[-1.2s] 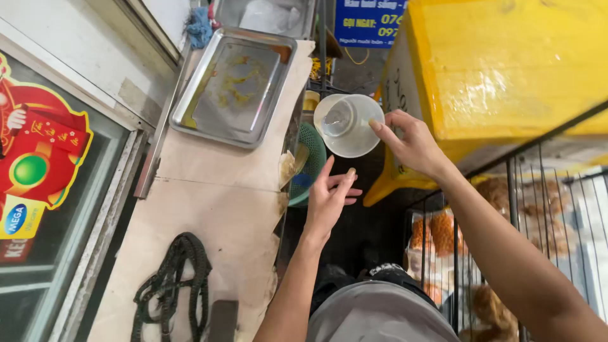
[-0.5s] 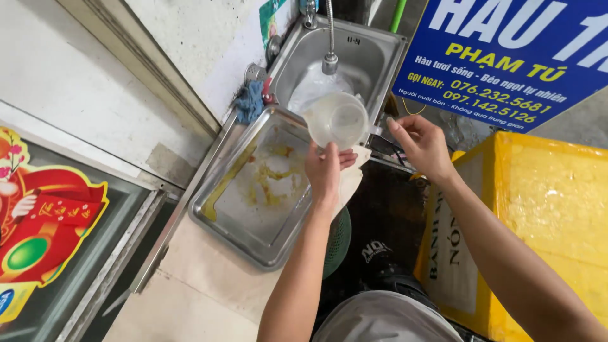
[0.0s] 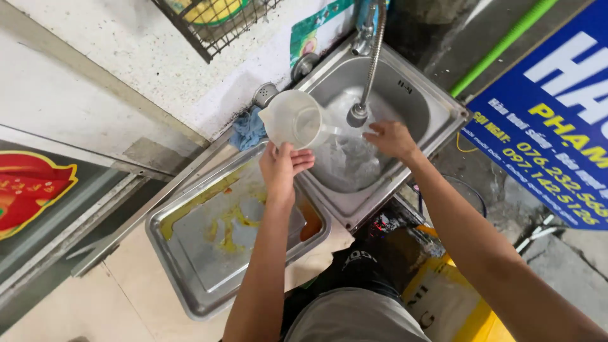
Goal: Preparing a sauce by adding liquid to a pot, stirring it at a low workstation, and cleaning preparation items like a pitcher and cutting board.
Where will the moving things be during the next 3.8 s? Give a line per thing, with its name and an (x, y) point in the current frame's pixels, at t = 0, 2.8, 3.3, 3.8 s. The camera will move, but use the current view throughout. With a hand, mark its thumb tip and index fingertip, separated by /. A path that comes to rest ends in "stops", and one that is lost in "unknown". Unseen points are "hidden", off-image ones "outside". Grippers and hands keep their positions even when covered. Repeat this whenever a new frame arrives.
clear plastic measuring pitcher: (295, 121) outside outside hidden
translucent plastic bag: (350, 147) hidden outside outside
left hand: (288, 144)/(290, 136) outside outside outside

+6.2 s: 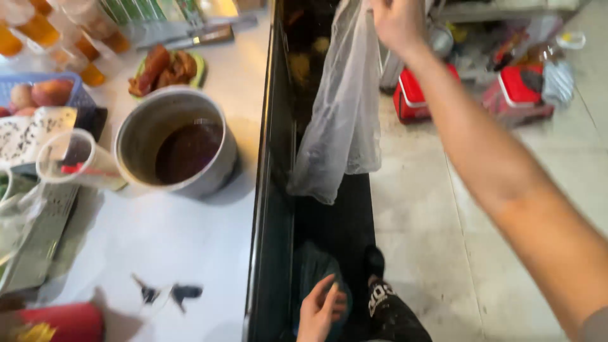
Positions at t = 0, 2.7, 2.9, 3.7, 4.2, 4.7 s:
translucent plastic bag: (340, 109) outside outside outside outside outside
right hand: (376, 5)/(376, 10) outside outside outside outside outside

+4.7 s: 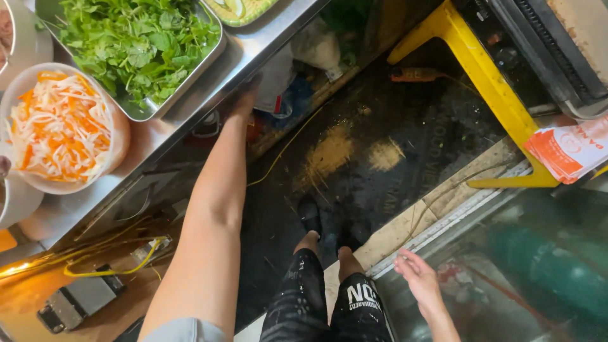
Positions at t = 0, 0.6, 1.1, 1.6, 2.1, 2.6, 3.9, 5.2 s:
translucent plastic bag: (273, 81) (203, 154) hidden hidden hidden hidden hidden hidden
left hand: (262, 78)/(248, 88) (292, 338)/(273, 334) outside outside outside outside outside outside
right hand: (401, 262)/(399, 252) (294, 224)/(286, 207) outside outside outside outside outside outside

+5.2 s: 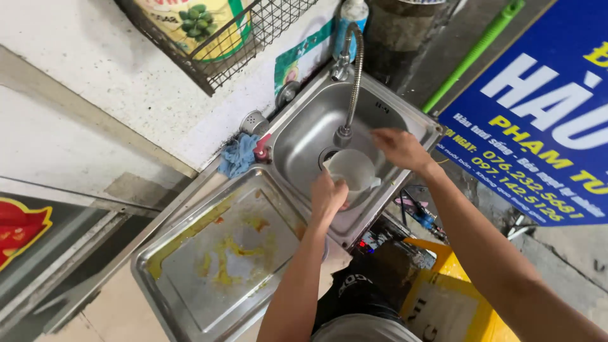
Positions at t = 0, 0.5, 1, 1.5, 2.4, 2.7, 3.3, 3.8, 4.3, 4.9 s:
clear plastic measuring pitcher: (351, 173) (347, 153) (345, 151) stops
left hand: (340, 181)/(336, 173) (338, 170)/(332, 164) (339, 168)/(325, 160) stops
right hand: (374, 143)/(372, 136) (345, 93)/(336, 56) (333, 92)/(321, 64) (334, 97)/(323, 62) (333, 97)/(323, 62) (333, 96)/(322, 63) (331, 95)/(321, 64) (331, 93)/(320, 63) (332, 90)/(322, 64) (330, 77)/(321, 65)

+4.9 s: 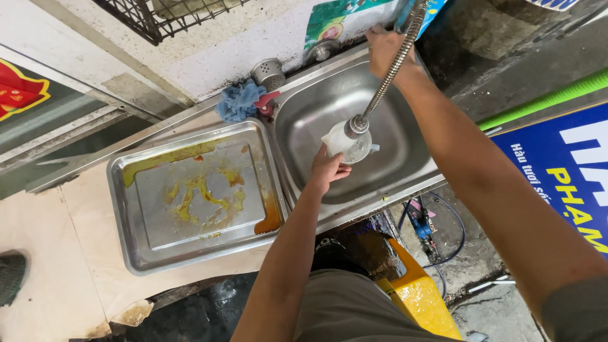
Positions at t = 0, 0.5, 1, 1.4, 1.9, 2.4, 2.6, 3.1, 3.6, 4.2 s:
clear plastic measuring pitcher: (349, 143) (349, 142) (348, 142) (346, 144) (323, 131) (80, 194) outside (6, 246) stops
flexible metal faucet: (394, 66) (394, 66) (394, 66) (394, 66) (410, 74) (388, 136) hidden hidden hidden hidden
left hand: (342, 155)/(330, 140) (341, 154)/(328, 140) (339, 155)/(323, 141) (334, 156)/(326, 140) (302, 146)/(301, 135) (44, 216)/(63, 214) outside outside outside (77, 335)/(95, 325)
right hand: (374, 52)/(371, 33) (371, 47)/(366, 32) (376, 49)/(372, 32) (374, 126)/(359, 99) (395, 150)/(387, 136) (388, 157)/(390, 147) (332, 159)/(341, 152) (206, 209)/(212, 200) (165, 240)/(167, 227) outside/(10, 224)

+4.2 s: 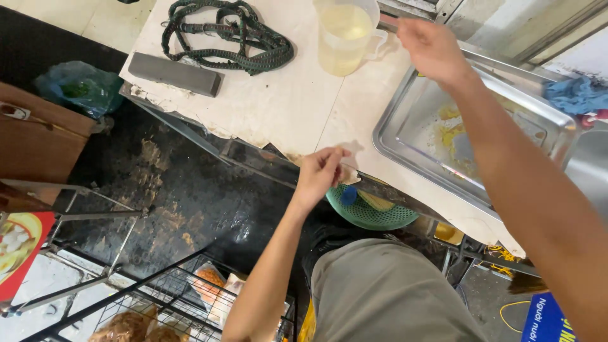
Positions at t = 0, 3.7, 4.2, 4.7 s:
clear plastic measuring pitcher: (347, 36) (524, 35) outside outside
right hand: (402, 31)/(398, 25) (583, 37)/(558, 47) outside outside

